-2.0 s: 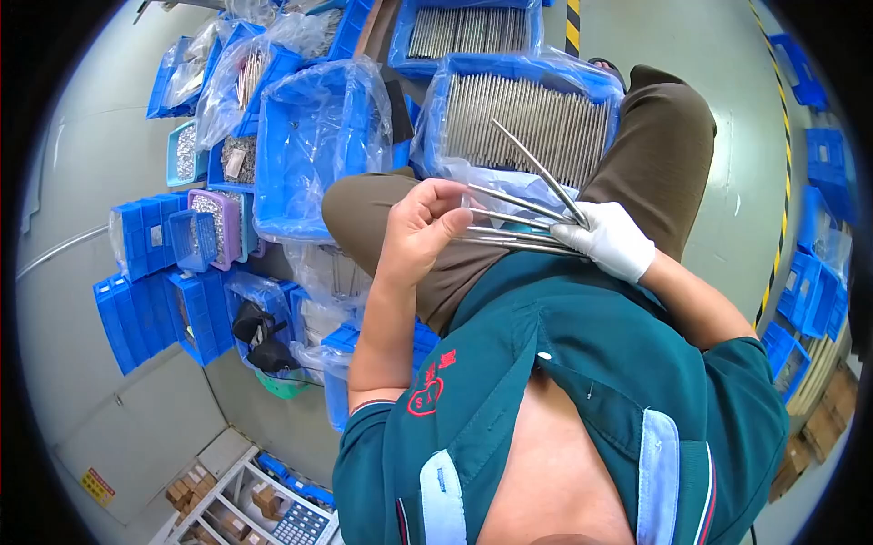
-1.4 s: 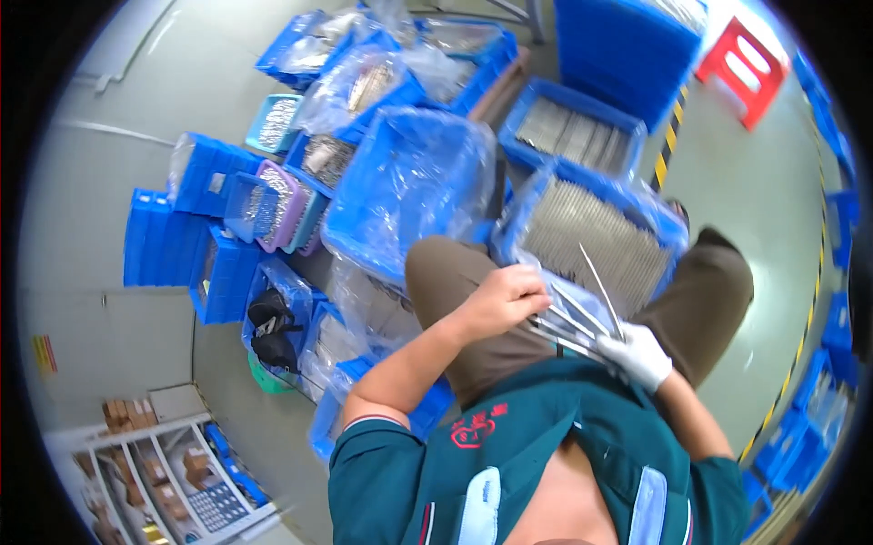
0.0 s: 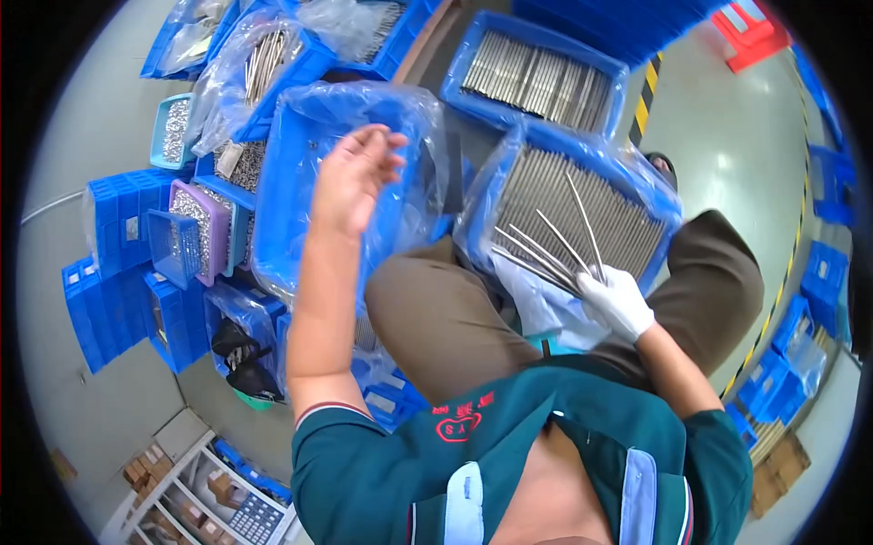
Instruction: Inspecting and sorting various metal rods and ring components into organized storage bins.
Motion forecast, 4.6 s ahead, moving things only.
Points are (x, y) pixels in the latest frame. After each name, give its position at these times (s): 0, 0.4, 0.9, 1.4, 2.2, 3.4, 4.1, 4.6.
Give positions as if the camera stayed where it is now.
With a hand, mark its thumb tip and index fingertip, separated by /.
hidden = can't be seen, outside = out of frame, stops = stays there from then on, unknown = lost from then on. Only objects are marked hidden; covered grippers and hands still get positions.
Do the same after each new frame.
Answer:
first bunch of steel rods: (557, 253) (563, 321) (571, 362) (558, 379) (551, 393) (570, 266) (529, 83) (574, 69)
round metal ring gauge: hidden (534, 303) (559, 377) (553, 338) (553, 370) hidden (418, 142) (433, 136)
left hand: (380, 137)/(387, 133) (539, 306)/(543, 288) (560, 392)/(571, 361) (544, 336)/(552, 321) (555, 381)/(571, 352) (529, 160)/(538, 160) (391, 136)/(426, 135) (393, 132)/(444, 134)
right hand: (577, 275)/(585, 295) (580, 344)/(589, 354) (587, 390)/(588, 387) (582, 402)/(588, 397) (579, 416)/(581, 403) (595, 329)/(593, 331) (522, 87)/(514, 89) (561, 78)/(560, 75)

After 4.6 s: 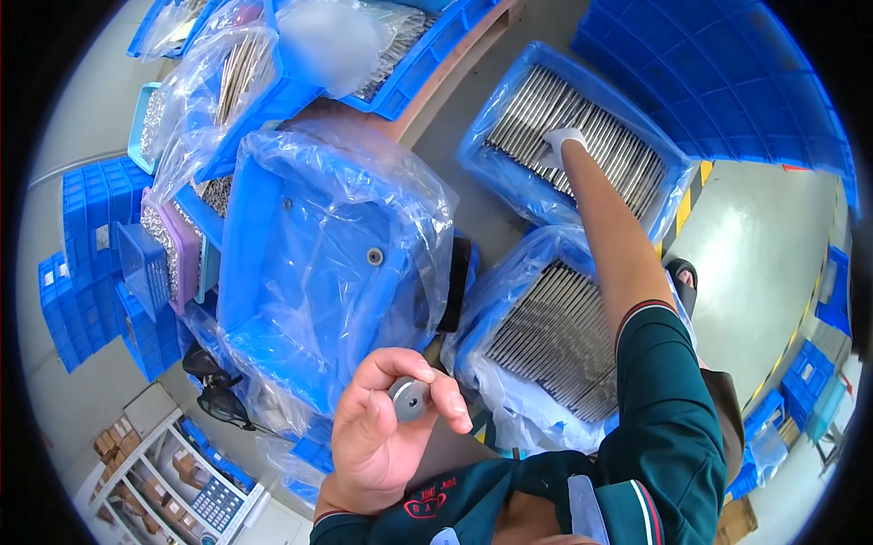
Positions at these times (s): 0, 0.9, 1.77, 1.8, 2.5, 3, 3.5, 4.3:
round metal ring gauge: (409, 399) (404, 435) (412, 405) (412, 406) (461, 395) (457, 409) (447, 406) (524, 404)
second bunch of steel rods: hidden hidden hidden hidden hidden (598, 323) (605, 326) (615, 458)
left hand: (357, 409)/(421, 370) (363, 433)/(407, 399) (384, 403)/(415, 397) (385, 403)/(416, 398) (434, 391)/(460, 388) (441, 400)/(466, 402) (427, 399)/(447, 398) (500, 393)/(529, 391)
right hand: (546, 146)/(545, 141) (535, 163)/(539, 153) (558, 337)/(563, 333) (556, 339)/(562, 334) (581, 363)/(588, 360) (596, 349)/(602, 356) (594, 352)/(598, 350) (580, 472)/(574, 466)

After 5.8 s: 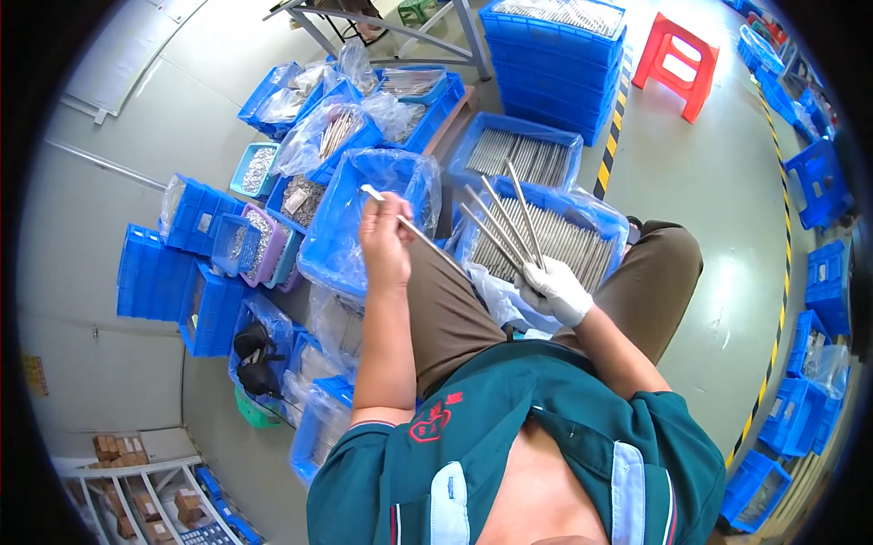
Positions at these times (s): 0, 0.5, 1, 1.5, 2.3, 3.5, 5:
round metal ring gauge: (371, 192) hidden hidden hidden hidden hidden (441, 166)
second bunch of steel rods: (510, 234) (493, 260) (498, 259) (467, 231) (584, 217) (538, 166) (528, 185)
left hand: (393, 198)/(402, 206) (466, 218)/(473, 205) (487, 217)/(497, 225) (422, 172)/(430, 183) (519, 266)/(519, 239) (481, 218)/(481, 216) (442, 162)/(450, 167)
right hand: (523, 272)/(523, 285) (520, 284)/(521, 317) (526, 290)/(524, 319) (537, 298)/(533, 319) (571, 205)/(565, 224) (543, 207)/(546, 212) (547, 213)/(548, 221)

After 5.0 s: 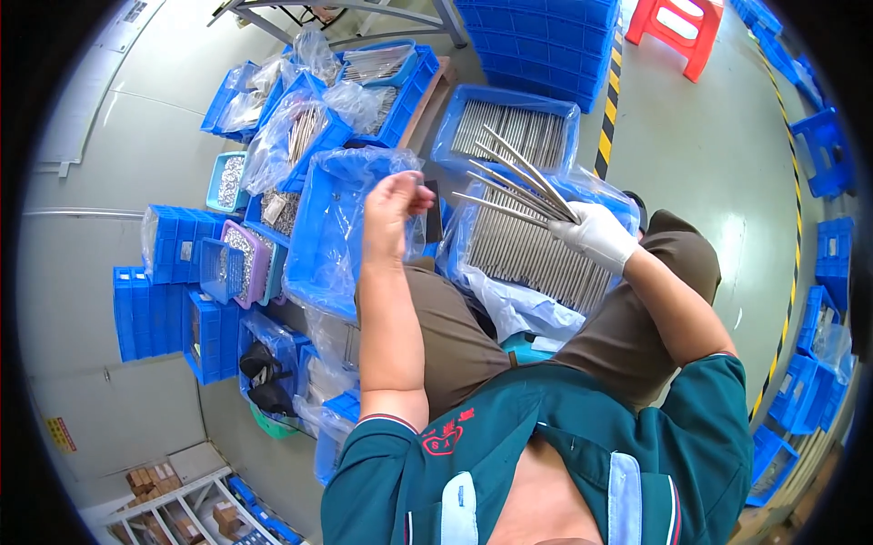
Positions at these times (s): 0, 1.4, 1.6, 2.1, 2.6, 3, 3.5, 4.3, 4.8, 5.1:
round metal ring gauge: (417, 180) (461, 195) (463, 196) (463, 201) (429, 181) (450, 188) (456, 196) (458, 201) (450, 194) (446, 189)
second bunch of steel rods: (525, 191) (522, 195) (523, 195) (516, 200) (518, 206) (514, 209) (512, 211) (505, 214) (514, 206) (505, 228)
left hand: (418, 176)/(429, 177) (464, 201)/(464, 186) (469, 202)/(468, 188) (466, 195)/(469, 190) (428, 183)/(437, 181) (445, 188)/(452, 188) (457, 199)/(461, 188) (460, 199)/(461, 197) (413, 182)/(420, 191) (438, 181)/(446, 186)
right hand: (550, 225)/(552, 231) (546, 218)/(556, 219) (546, 221)/(553, 221) (545, 225)/(553, 225) (544, 227)/(548, 233) (539, 230)/(548, 237) (538, 232)/(548, 239) (534, 232)/(547, 240) (542, 231)/(554, 232) (533, 243)/(543, 250)

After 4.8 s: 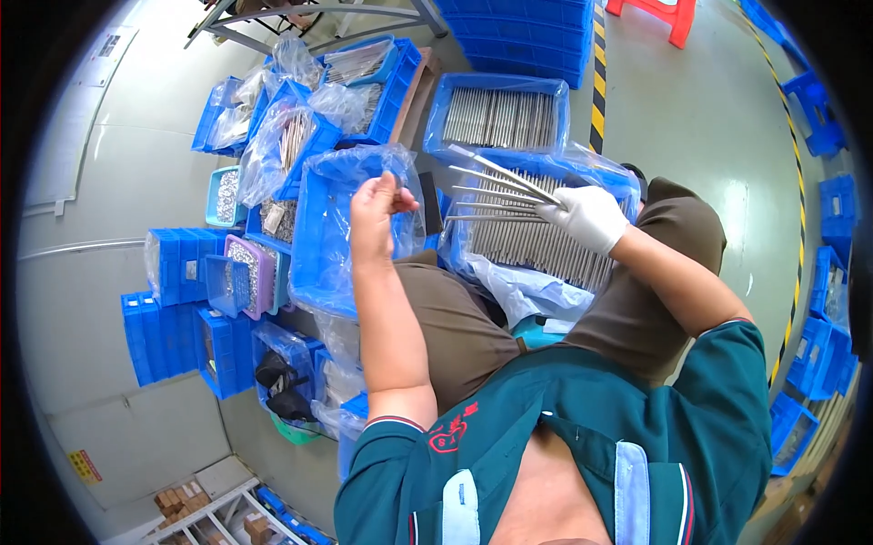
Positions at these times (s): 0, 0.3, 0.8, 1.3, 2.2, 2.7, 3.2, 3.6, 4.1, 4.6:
round metal ring gauge: (441, 184) (436, 180) (439, 181) (442, 181) (443, 193) (449, 189) (451, 196) (452, 201) (453, 207) hidden
second bunch of steel rods: (507, 189) (502, 212) (501, 212) (500, 215) (503, 221) (504, 211) (504, 212) (498, 231) stops
left hand: (402, 176)/(411, 184) (426, 172)/(436, 177) (437, 178)/(442, 177) (441, 183)/(448, 175) (446, 199)/(446, 186) (450, 185)/(455, 184) (455, 186)/(455, 195) (462, 194)/(457, 209) (455, 209)/(456, 200) (466, 203)/(460, 222)
right hand: (538, 211)/(552, 211) (531, 225)/(543, 231) (530, 224)/(545, 234) (529, 228)/(541, 240) (527, 241)/(540, 257) (530, 222)/(546, 229) (529, 223)/(545, 228) (531, 230)/(548, 225) (524, 241)/(540, 256) (530, 232)/(547, 227)

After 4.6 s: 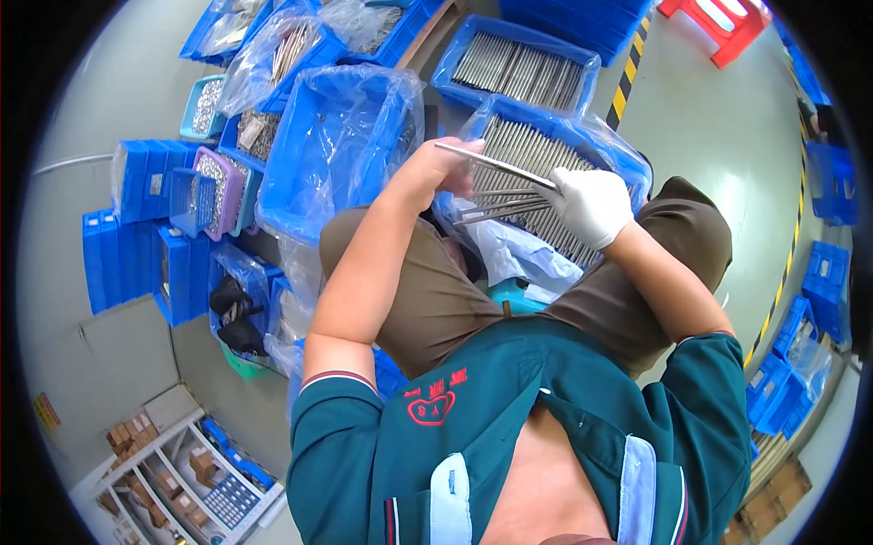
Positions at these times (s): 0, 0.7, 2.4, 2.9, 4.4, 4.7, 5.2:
second bunch of steel rods: (511, 187) (503, 198) (532, 195) (545, 196) (574, 197) (543, 205) (574, 162)
single steel rod: hidden hidden (492, 211) (461, 221) (476, 278) (477, 282) hidden
left hand: (482, 145)/(470, 163) (472, 163)/(473, 158) (496, 206)/(503, 204) (478, 201)/(478, 213) (495, 266)/(495, 265) (497, 280)/(490, 282) (356, 161)/(359, 176)
right hand: (544, 192)/(562, 191) (532, 208)/(546, 219) (541, 235)/(541, 249) (557, 226)/(550, 247) (565, 237)/(557, 264) (537, 269)/(540, 275) (573, 221)/(581, 237)

